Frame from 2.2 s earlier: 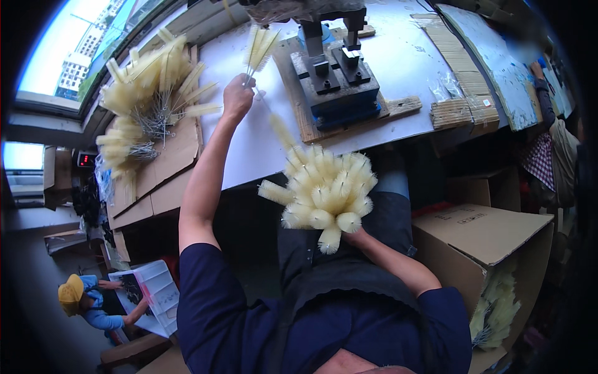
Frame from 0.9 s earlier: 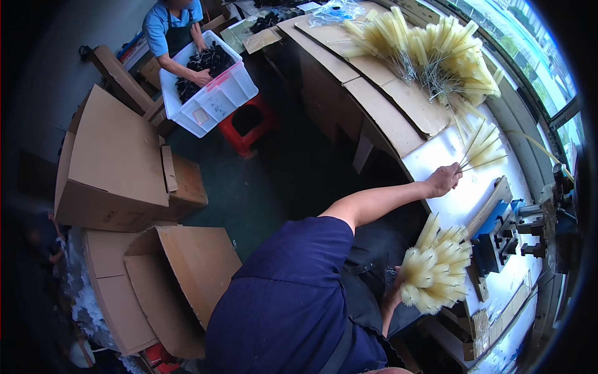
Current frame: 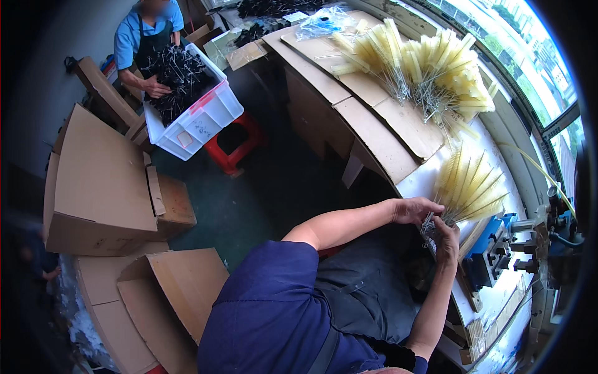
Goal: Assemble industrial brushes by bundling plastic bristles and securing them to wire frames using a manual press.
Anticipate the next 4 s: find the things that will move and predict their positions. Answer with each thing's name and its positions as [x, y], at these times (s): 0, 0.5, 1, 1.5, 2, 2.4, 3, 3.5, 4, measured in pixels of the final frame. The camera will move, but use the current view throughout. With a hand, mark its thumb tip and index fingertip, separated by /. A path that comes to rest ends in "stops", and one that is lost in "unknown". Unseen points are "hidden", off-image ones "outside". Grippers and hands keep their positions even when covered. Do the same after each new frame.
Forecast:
large bundle of yellow wire brushes: [461, 190] [472, 180] [452, 175] [464, 147] [457, 158] [457, 163] [451, 196] [451, 202] [447, 203]
yellow brush with wire handle: hidden hidden hidden hidden hidden hidden hidden [496, 233] [493, 274]
left hand: [441, 211]/[445, 217] [468, 223]/[456, 212] [454, 216]/[455, 211] [463, 203]/[469, 189] [458, 206]/[460, 198] [458, 204]/[459, 198] [443, 244]/[448, 234] [453, 248]/[456, 239] [447, 254]/[451, 243]
right hand: [436, 218]/[438, 211] [447, 217]/[449, 215] [457, 224]/[456, 222] [447, 234]/[446, 229] [436, 236]/[439, 235] [410, 270]/[409, 270] [465, 228]/[465, 230] [486, 235]/[481, 233] [493, 278]/[488, 269]

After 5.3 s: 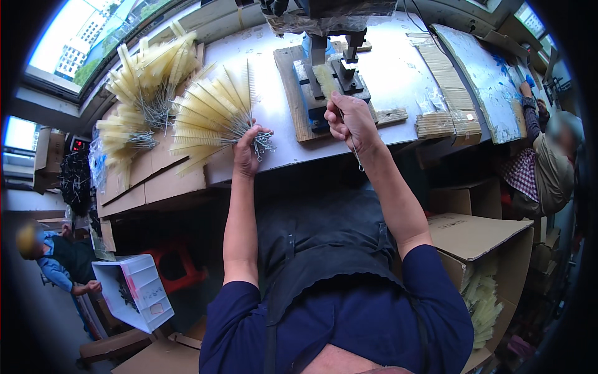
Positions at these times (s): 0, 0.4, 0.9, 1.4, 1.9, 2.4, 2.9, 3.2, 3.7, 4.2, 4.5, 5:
large bundle of yellow wire brushes: [215, 120] [214, 118] [217, 116] [217, 118] [215, 117] [216, 117] [216, 115] [215, 117] [218, 117] [245, 127] [254, 128] [235, 118]
yellow brush with wire handle: [332, 93] [330, 93] [333, 90] [346, 99] [358, 93] [361, 94] [359, 89] [364, 91] [397, 66] [403, 66] stops
yellow brush with wire handle: hidden hidden hidden hidden hidden hidden hidden hidden hidden [298, 93] [359, 103] [331, 95]
left hand: [257, 129]/[257, 121] [257, 129]/[256, 121] [257, 130]/[257, 122] [258, 129]/[257, 121] [255, 131]/[255, 123] [255, 130]/[255, 122] [253, 128]/[256, 122] [246, 128]/[252, 123] [254, 128]/[257, 124] [288, 148]/[289, 135] [288, 143]/[294, 136] [275, 128]/[276, 123]
right hand: [336, 93]/[333, 108] [336, 87]/[323, 102] [337, 66]/[313, 86] [348, 96]/[343, 106] [357, 89]/[355, 98] [361, 94]/[359, 102] [362, 87]/[360, 95] [367, 87]/[363, 95] [396, 76]/[397, 75] [297, 100]/[297, 104] [366, 98]/[355, 98] [333, 91]/[327, 100]

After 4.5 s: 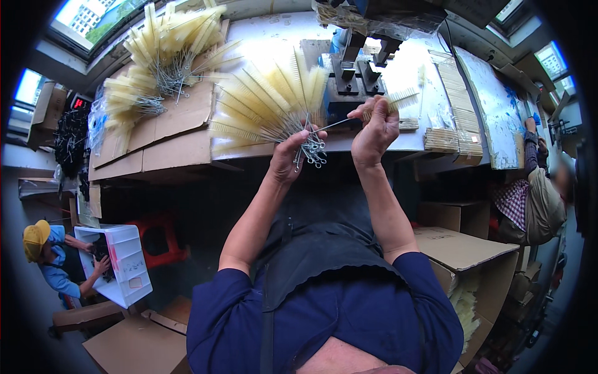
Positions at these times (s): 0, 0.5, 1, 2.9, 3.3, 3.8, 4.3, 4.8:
large bundle of yellow wire brushes: [271, 110] [252, 97] [251, 98] [252, 97] [264, 105] [245, 106] [243, 95] [241, 98]
yellow brush with wire handle: [383, 106] [354, 93] [347, 62] [425, 83] [418, 93] stops
yellow brush with wire handle: hidden hidden hidden hidden [308, 94] [348, 97] [347, 74] [283, 111]
left hand: [303, 131]/[309, 125] [291, 115]/[291, 110] [290, 115]/[286, 108] [285, 117]/[286, 111] [308, 137]/[308, 127] [291, 123]/[289, 118] [285, 112]/[281, 106] [280, 116]/[282, 112]
right hand: [388, 102]/[378, 100] [356, 89]/[349, 96] [371, 72]/[341, 86] [416, 81]/[421, 83] [306, 102]/[309, 104] [348, 96]/[338, 101] [361, 74]/[341, 88] [322, 84]/[317, 92]

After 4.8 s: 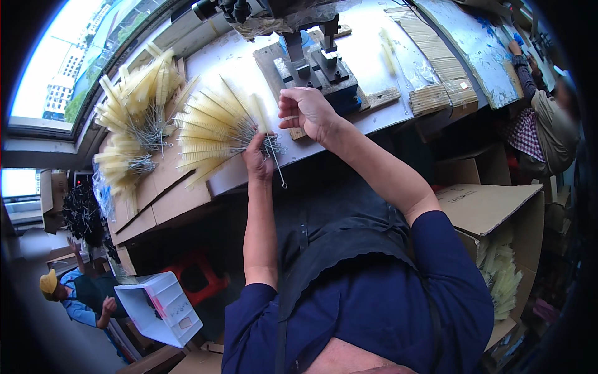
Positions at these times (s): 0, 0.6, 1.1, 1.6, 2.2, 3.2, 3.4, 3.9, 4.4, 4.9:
yellow brush with wire handle: [263, 126] [267, 116] [296, 119] [340, 93] [345, 76] [399, 66] [397, 67] [372, 51] [370, 43] [370, 43]
yellow brush with wire handle: hidden hidden hidden hidden hidden hidden hidden hidden [257, 89] [318, 89]
right hand: [284, 90]/[283, 100] [266, 124]/[277, 112] [298, 125]/[299, 137] [342, 99]/[344, 120] [348, 77]/[351, 96] [397, 69]/[403, 75] [397, 80]/[405, 81] [377, 63]/[378, 64] [255, 101]/[256, 107] [323, 84]/[319, 99]

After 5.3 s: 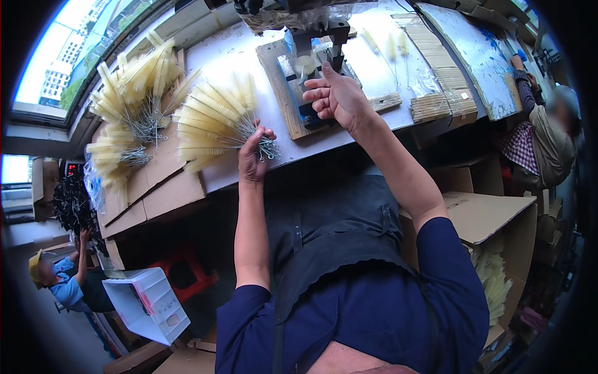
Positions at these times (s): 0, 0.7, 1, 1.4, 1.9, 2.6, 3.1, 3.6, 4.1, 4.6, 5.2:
yellow brush with wire handle: [306, 67] [325, 92] [345, 81] [346, 80] [364, 80] [373, 61] stops
yellow brush with wire handle: hidden hidden hidden hidden hidden hidden [309, 96] [324, 90] [312, 87] [349, 83] [350, 79]
right hand: [324, 66]/[311, 88] [330, 83]/[322, 105] [352, 76]/[345, 93] [351, 70]/[348, 89] [370, 72]/[364, 90] [260, 105]/[268, 90] [308, 88]/[299, 107] [322, 64]/[308, 84] [302, 79]/[299, 92] [350, 74]/[346, 92] [349, 73]/[349, 88]

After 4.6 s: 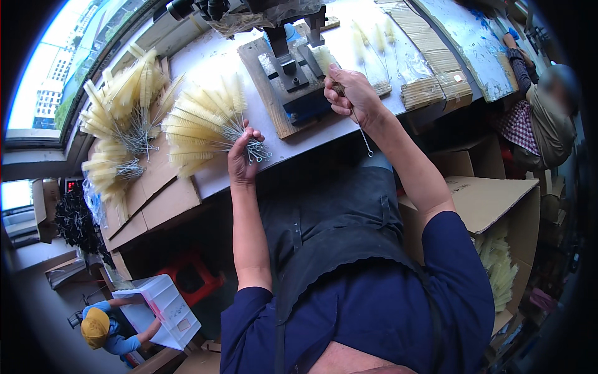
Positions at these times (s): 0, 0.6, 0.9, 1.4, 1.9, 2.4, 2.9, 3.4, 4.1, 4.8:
large bundle of yellow wire brushes: [206, 126] [205, 125] [205, 125] [204, 127] [205, 139] [208, 138] [204, 126] [205, 128] [205, 130] [203, 132]
yellow brush with wire handle: [333, 75] [334, 70] [333, 69] [364, 55] hidden hidden hidden hidden hidden hidden
yellow brush with wire handle: hidden hidden hidden hidden [265, 95] [308, 92] [281, 56] [284, 87] [332, 74] [349, 64]
left hand: [247, 135]/[248, 122] [246, 133]/[248, 120] [245, 134]/[248, 122] [244, 137]/[244, 126] [260, 151]/[256, 136] [262, 145]/[257, 135] [255, 134]/[249, 127] [256, 136]/[251, 128] [251, 137]/[248, 128] [231, 138]/[243, 126]
right hand: [333, 65]/[331, 84] [332, 64]/[334, 80] [329, 60]/[331, 78] [356, 47]/[355, 64] [267, 113]/[274, 109] [306, 80]/[296, 96] [303, 62]/[286, 83] [279, 81]/[274, 97] [332, 66]/[332, 85] [348, 60]/[348, 77]

